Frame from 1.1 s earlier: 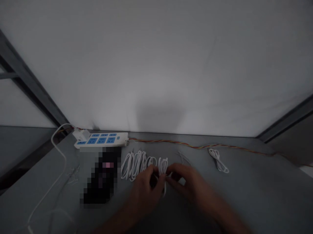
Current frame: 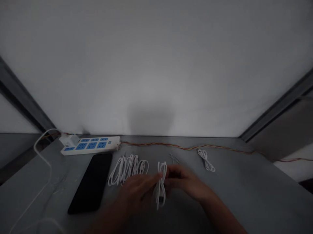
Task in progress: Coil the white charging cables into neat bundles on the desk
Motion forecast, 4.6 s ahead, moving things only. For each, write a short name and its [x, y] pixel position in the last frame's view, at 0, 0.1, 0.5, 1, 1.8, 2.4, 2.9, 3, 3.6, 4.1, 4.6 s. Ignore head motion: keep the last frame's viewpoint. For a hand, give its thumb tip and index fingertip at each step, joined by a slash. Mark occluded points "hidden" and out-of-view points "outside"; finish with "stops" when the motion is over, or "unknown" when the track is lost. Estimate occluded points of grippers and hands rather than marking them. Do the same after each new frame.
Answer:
white charging cable: [161, 185] [165, 185] [170, 193] [174, 198] [178, 182] [176, 174] [197, 153] [199, 152] [206, 160] stops
white charging cable: [143, 167] [143, 167] [143, 167] [143, 167] [143, 167] [143, 167] [142, 174] [144, 174] [152, 183] [158, 181] [152, 172]
left hand: [153, 186]/[163, 175] [154, 184]/[164, 177] [154, 189]/[165, 184] [155, 191]/[167, 190] [160, 190]/[164, 184] [158, 177]/[160, 174] [137, 165]/[137, 160] [141, 170]/[140, 163] [146, 175]/[147, 172] [151, 183]/[157, 170] [146, 168]/[150, 160]
right hand: [162, 183]/[162, 183] [162, 183]/[164, 183] [164, 190]/[163, 184] [167, 195]/[166, 197] [164, 188]/[166, 197] [157, 172]/[152, 170] [195, 153]/[197, 151] [191, 151]/[193, 145] [157, 177]/[157, 178] [158, 177]/[156, 158] unknown

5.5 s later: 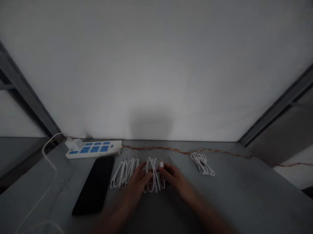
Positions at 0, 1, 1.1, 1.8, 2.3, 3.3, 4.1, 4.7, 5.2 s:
white charging cable: [154, 175] [175, 177] [174, 177] [159, 178] [158, 169] [156, 163] stops
left hand: [150, 170]/[150, 162] [141, 178]/[146, 170] [139, 171]/[141, 158] [143, 165]/[143, 163] [143, 173]/[143, 172] [144, 170]/[144, 170] [144, 171]/[146, 170] stops
right hand: [158, 166]/[155, 172] [210, 144]/[204, 149] [207, 144]/[201, 149] [171, 169]/[171, 167] [169, 171]/[165, 169] [166, 169]/[161, 168] [165, 169]/[160, 169] [165, 169]/[163, 168] [165, 169]/[163, 168]

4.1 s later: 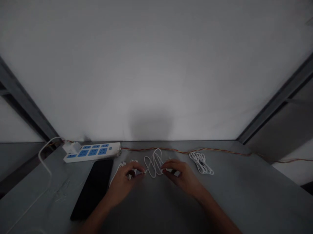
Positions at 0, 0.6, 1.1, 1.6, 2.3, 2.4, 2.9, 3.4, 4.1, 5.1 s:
white charging cable: [154, 164] [154, 164] [155, 164] [158, 173] [157, 179] [158, 183] [158, 178] [158, 175] [159, 172] [158, 163]
left hand: [143, 173]/[144, 172] [143, 174]/[145, 173] [144, 175]/[146, 173] [143, 171]/[142, 164] [143, 171]/[142, 179] [144, 173]/[143, 183] [147, 178]/[145, 186] [144, 175]/[141, 182] [141, 173]/[143, 180] [128, 153]/[129, 157]
right hand: [163, 170]/[159, 170] [164, 170]/[162, 169] [164, 170]/[162, 169] [171, 157]/[170, 162] [172, 169]/[170, 168] [171, 168]/[168, 167] [165, 162]/[163, 163] [168, 158]/[168, 161] [173, 152]/[175, 161] unknown

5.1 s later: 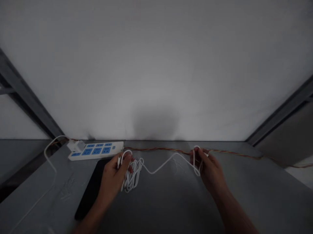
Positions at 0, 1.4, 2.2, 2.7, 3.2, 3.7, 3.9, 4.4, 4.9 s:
white charging cable: [162, 164] [163, 169] [161, 177] [162, 179] [169, 195] [163, 189] [161, 186] [162, 185] [160, 184]
left hand: [131, 153]/[132, 158] [125, 157]/[126, 152] [140, 170]/[132, 161] [141, 181]/[139, 165] [154, 192]/[154, 175] [151, 188]/[147, 171] [156, 193]/[150, 175] [158, 195]/[163, 179] [158, 188]/[161, 181]

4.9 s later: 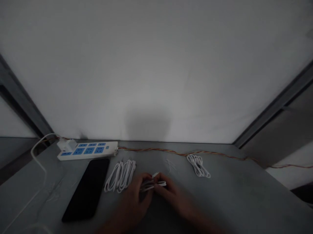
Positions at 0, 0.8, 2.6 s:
right hand: [153, 186]/[155, 187] [159, 177]/[152, 177] [158, 189]/[145, 175]

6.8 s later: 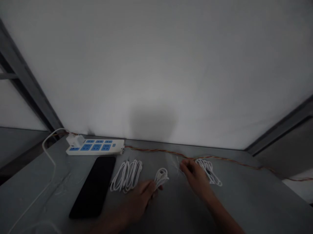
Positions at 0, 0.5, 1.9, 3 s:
white charging cable: [160, 179] [165, 184] [163, 183] [163, 181]
left hand: [157, 180]/[160, 194] [159, 184]/[160, 173] [154, 193]/[160, 182] [155, 194]/[161, 179]
right hand: [180, 162]/[179, 167] [161, 184]/[160, 190] [157, 185]/[156, 199] [158, 189]/[153, 190]

